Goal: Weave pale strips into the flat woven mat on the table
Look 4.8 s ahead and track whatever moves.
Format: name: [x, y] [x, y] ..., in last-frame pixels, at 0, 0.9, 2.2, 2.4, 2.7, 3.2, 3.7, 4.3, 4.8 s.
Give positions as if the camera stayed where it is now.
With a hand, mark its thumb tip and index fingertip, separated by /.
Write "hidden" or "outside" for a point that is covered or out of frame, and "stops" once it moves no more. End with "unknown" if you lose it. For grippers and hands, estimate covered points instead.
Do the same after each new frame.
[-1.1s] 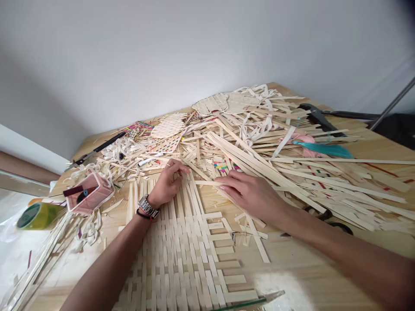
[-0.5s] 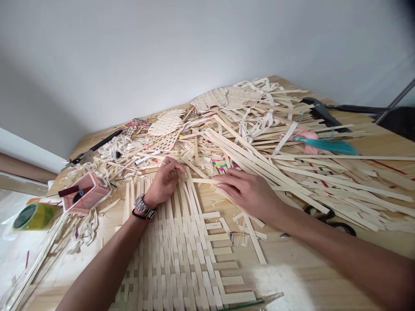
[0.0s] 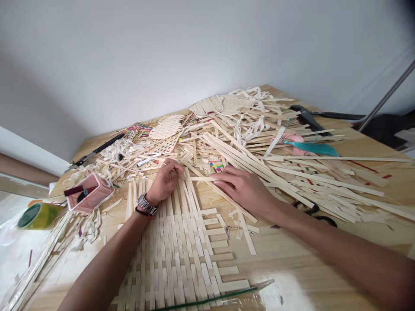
right hand: [217, 180]/[209, 178] [217, 180]/[209, 178] [217, 181]/[210, 180] [218, 181]/[210, 180] [217, 181]/[210, 180] [217, 181]/[210, 180] [218, 181]/[210, 181] [203, 179]/[199, 180] [206, 176]/[201, 176]

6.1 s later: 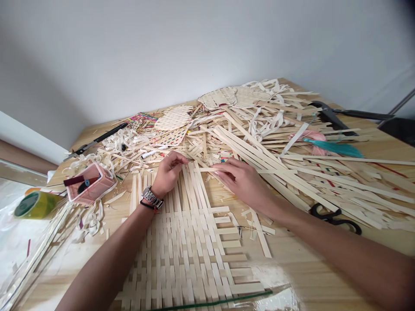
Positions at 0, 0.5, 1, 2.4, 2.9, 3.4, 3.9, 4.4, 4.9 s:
pale flat weaving strip: [206, 169] [207, 168] [206, 170] [204, 173] [203, 173] [203, 178] stops
left hand: [181, 165]/[187, 164] [178, 164]/[185, 164] [178, 166]/[185, 164] [175, 171]/[179, 167] [171, 177]/[170, 167] [171, 181]/[173, 174] [170, 183]/[176, 177] [170, 184]/[177, 172] [170, 188]/[172, 168]
right hand: [217, 171]/[210, 170] [218, 169]/[212, 170] [217, 172]/[210, 171] [212, 173]/[206, 174] [212, 173]/[205, 173] [213, 178]/[202, 176] [213, 180]/[201, 176] [214, 176]/[206, 177] [213, 177]/[205, 177]

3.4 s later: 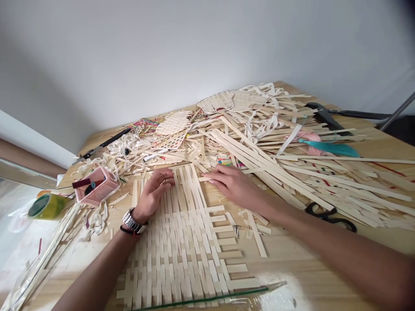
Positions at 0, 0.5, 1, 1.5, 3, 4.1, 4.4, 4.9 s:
left hand: [171, 183]/[172, 176] [170, 185]/[175, 178] [171, 185]/[177, 174] [170, 189]/[173, 170] [169, 186]/[169, 171] [163, 185]/[171, 174] [162, 182]/[167, 171] [161, 185]/[168, 174]

